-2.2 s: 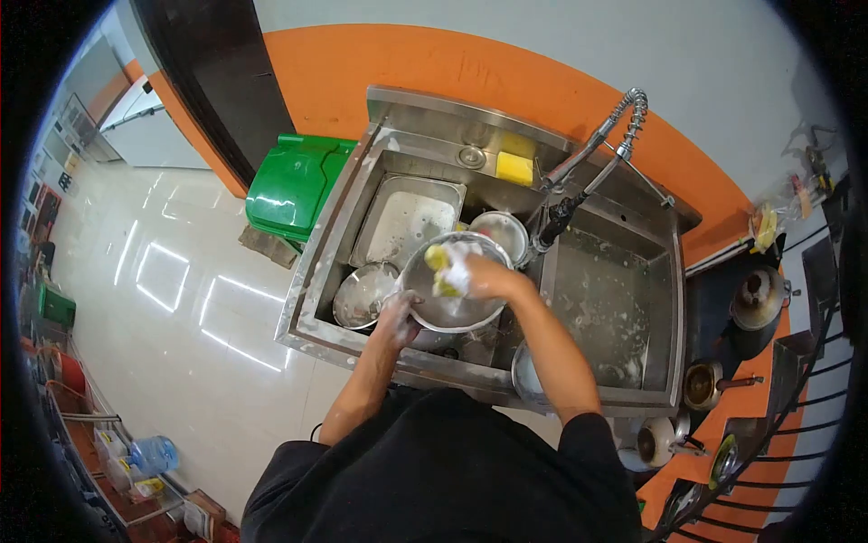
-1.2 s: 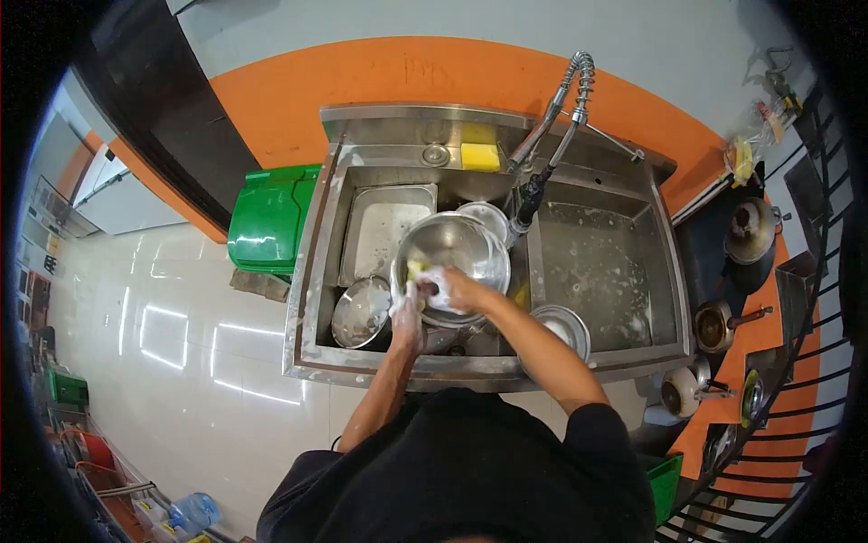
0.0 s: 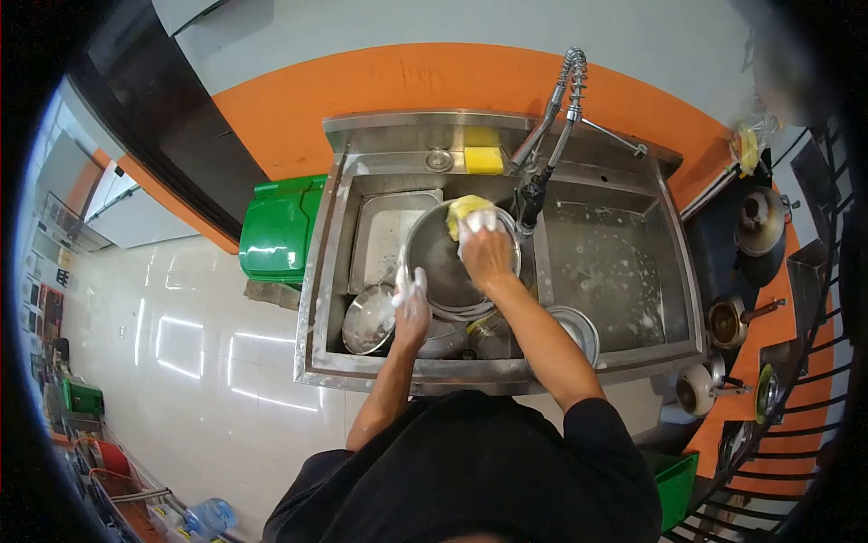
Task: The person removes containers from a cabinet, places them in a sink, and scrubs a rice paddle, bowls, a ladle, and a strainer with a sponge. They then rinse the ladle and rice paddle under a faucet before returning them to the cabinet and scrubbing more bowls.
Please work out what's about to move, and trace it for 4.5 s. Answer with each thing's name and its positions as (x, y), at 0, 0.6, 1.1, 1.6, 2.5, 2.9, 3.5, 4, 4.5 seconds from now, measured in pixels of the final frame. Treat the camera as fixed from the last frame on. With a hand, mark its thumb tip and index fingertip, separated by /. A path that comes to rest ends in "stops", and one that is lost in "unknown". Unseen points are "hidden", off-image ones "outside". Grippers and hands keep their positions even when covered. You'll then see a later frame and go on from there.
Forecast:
large steel mixing bowl: (460, 261) (474, 282) (434, 250) (417, 272) (443, 298) (424, 284) (376, 317) stops
soapy yellow sponge cloth: (469, 214) (463, 226) (453, 282) (469, 294) (441, 244) (460, 221) (546, 342) (544, 339) (550, 335)
left hand: (419, 278)/(412, 261) (436, 289)/(422, 253) (402, 278)/(391, 249) (370, 262)/(377, 251) (401, 279)/(401, 293) (361, 274)/(371, 283) (374, 329)/(373, 320) (467, 307)/(465, 290) (482, 292)/(471, 283)
right hand: (464, 236)/(457, 224) (463, 230)/(466, 214) (454, 275)/(444, 278) (474, 278)/(470, 263) (447, 232)/(448, 248) (467, 205)/(460, 216) (553, 344)/(560, 328) (548, 356)/(555, 323) (560, 349)/(564, 326)

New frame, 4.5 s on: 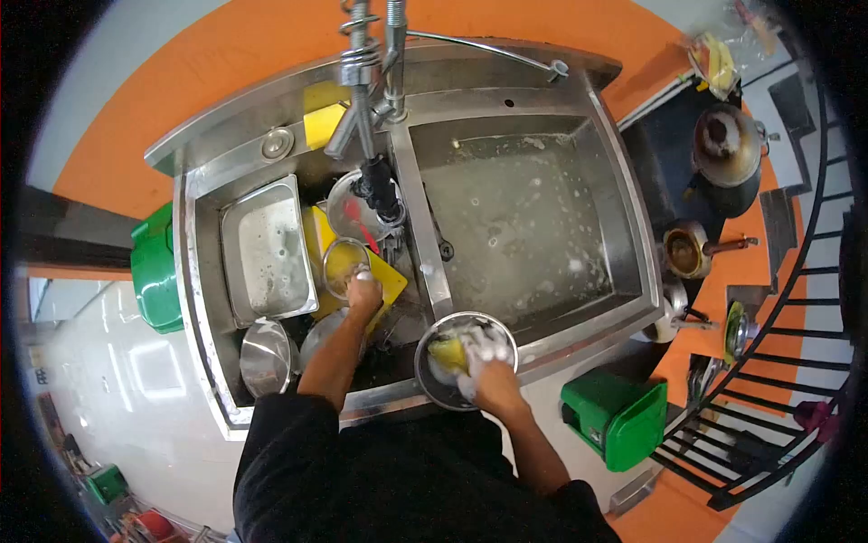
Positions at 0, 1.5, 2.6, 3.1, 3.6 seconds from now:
soapy yellow sponge cloth: (449, 353) hidden (443, 359) (255, 379) (203, 388)
small mesh strainer with wire handle: (346, 265) (212, 196) (217, 359) (294, 344) (226, 363)
left hand: (373, 283)/(359, 273) (207, 379)/(213, 373) (183, 376)/(199, 334) (279, 352)/(278, 327) (242, 382)/(245, 359)
right hand: (464, 369)/(466, 337) (259, 214)/(268, 216) (451, 372)/(456, 347) (273, 377)/(262, 349) (210, 376)/(201, 358)

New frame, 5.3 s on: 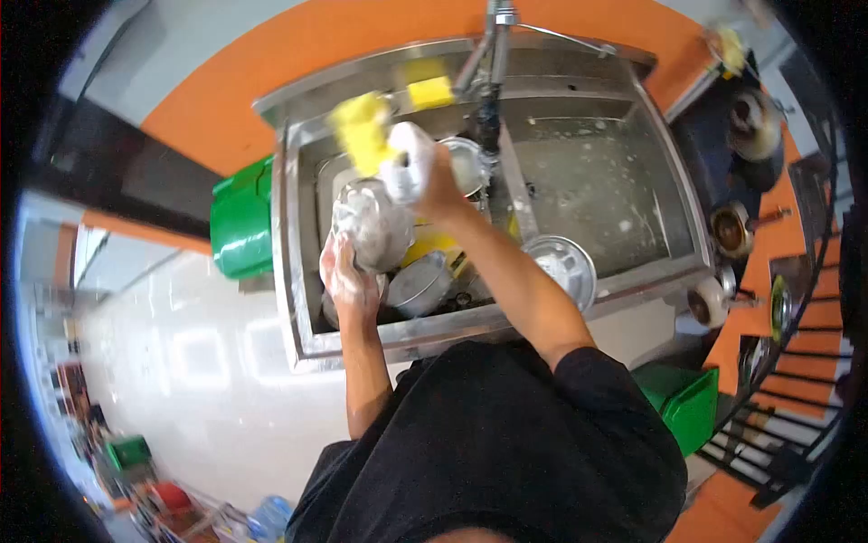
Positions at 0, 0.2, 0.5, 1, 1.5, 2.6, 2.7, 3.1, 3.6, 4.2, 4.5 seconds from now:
soapy yellow sponge cloth: (364, 130) (317, 238) (336, 150) (364, 180) (347, 216) (426, 189) (433, 188) (448, 215) (470, 199) hidden hidden
small mesh strainer with wire handle: (373, 225) (360, 215) (350, 222) (333, 223) (333, 221) (405, 259) (403, 257) (330, 286) (291, 282) (339, 279) (346, 279)
left hand: (358, 243)/(344, 222) (340, 241)/(340, 221) (326, 234)/(329, 222) (296, 239)/(303, 218) (303, 241)/(324, 225) (374, 285)/(377, 287) (375, 291)/(381, 298) (292, 301)/(302, 303) (251, 290)/(260, 294) (351, 314)/(355, 303) (356, 305)/(352, 303)
right hand: (388, 154)/(388, 141) (345, 249)/(333, 217) (345, 168)/(347, 156) (349, 185)/(333, 166) (335, 267)/(326, 255) (426, 155)/(421, 160) (443, 152)/(433, 160) (439, 209)/(448, 206) (467, 186)/(471, 188) (465, 193)/(469, 192) (455, 194)/(460, 196)

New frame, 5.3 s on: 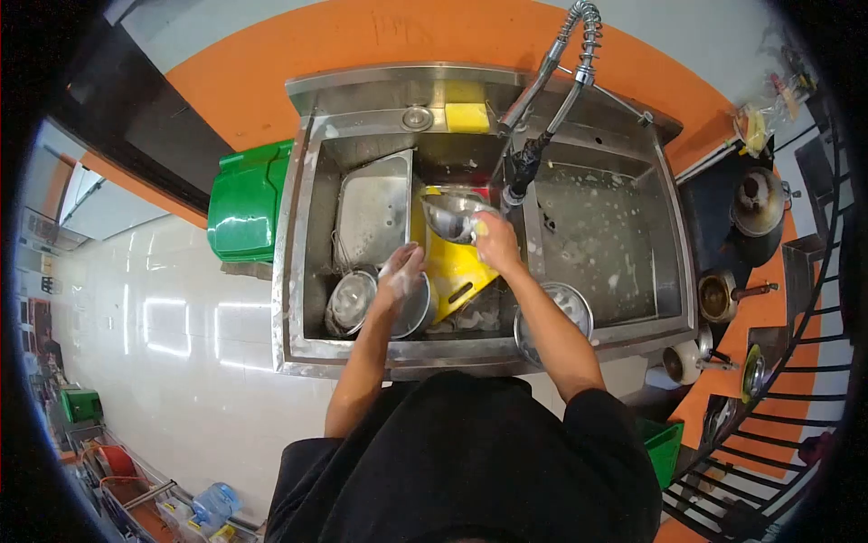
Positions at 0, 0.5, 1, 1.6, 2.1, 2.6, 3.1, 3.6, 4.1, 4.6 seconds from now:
soapy yellow sponge cloth: (480, 229) (550, 300) (547, 317) (453, 240) (447, 245) (455, 231) (444, 217) (441, 233) (445, 229) (450, 238)
small steel bowl: (454, 217) hidden hidden hidden hidden hidden (493, 219) stops
round flat metal sieve: (404, 278) (442, 244) (441, 240) (442, 228) (439, 209) (429, 220) (419, 210) (416, 224) (416, 210) (425, 221)
left hand: (421, 246)/(414, 238) (426, 269)/(405, 242) (419, 272)/(402, 243) (410, 259)/(394, 238) (403, 240)/(393, 197) (401, 262)/(384, 221) (384, 242)/(378, 194) (385, 258)/(371, 218) (384, 242)/(380, 192) (391, 257)/(375, 209)
right hand: (481, 229)/(476, 212) (536, 301)/(557, 280) (548, 331)/(548, 300) (464, 269)/(444, 236) (465, 260)/(448, 241) (470, 259)/(448, 235) (458, 248)/(443, 228) (455, 256)/(444, 241) (450, 252)/(438, 238) (452, 264)/(440, 236)

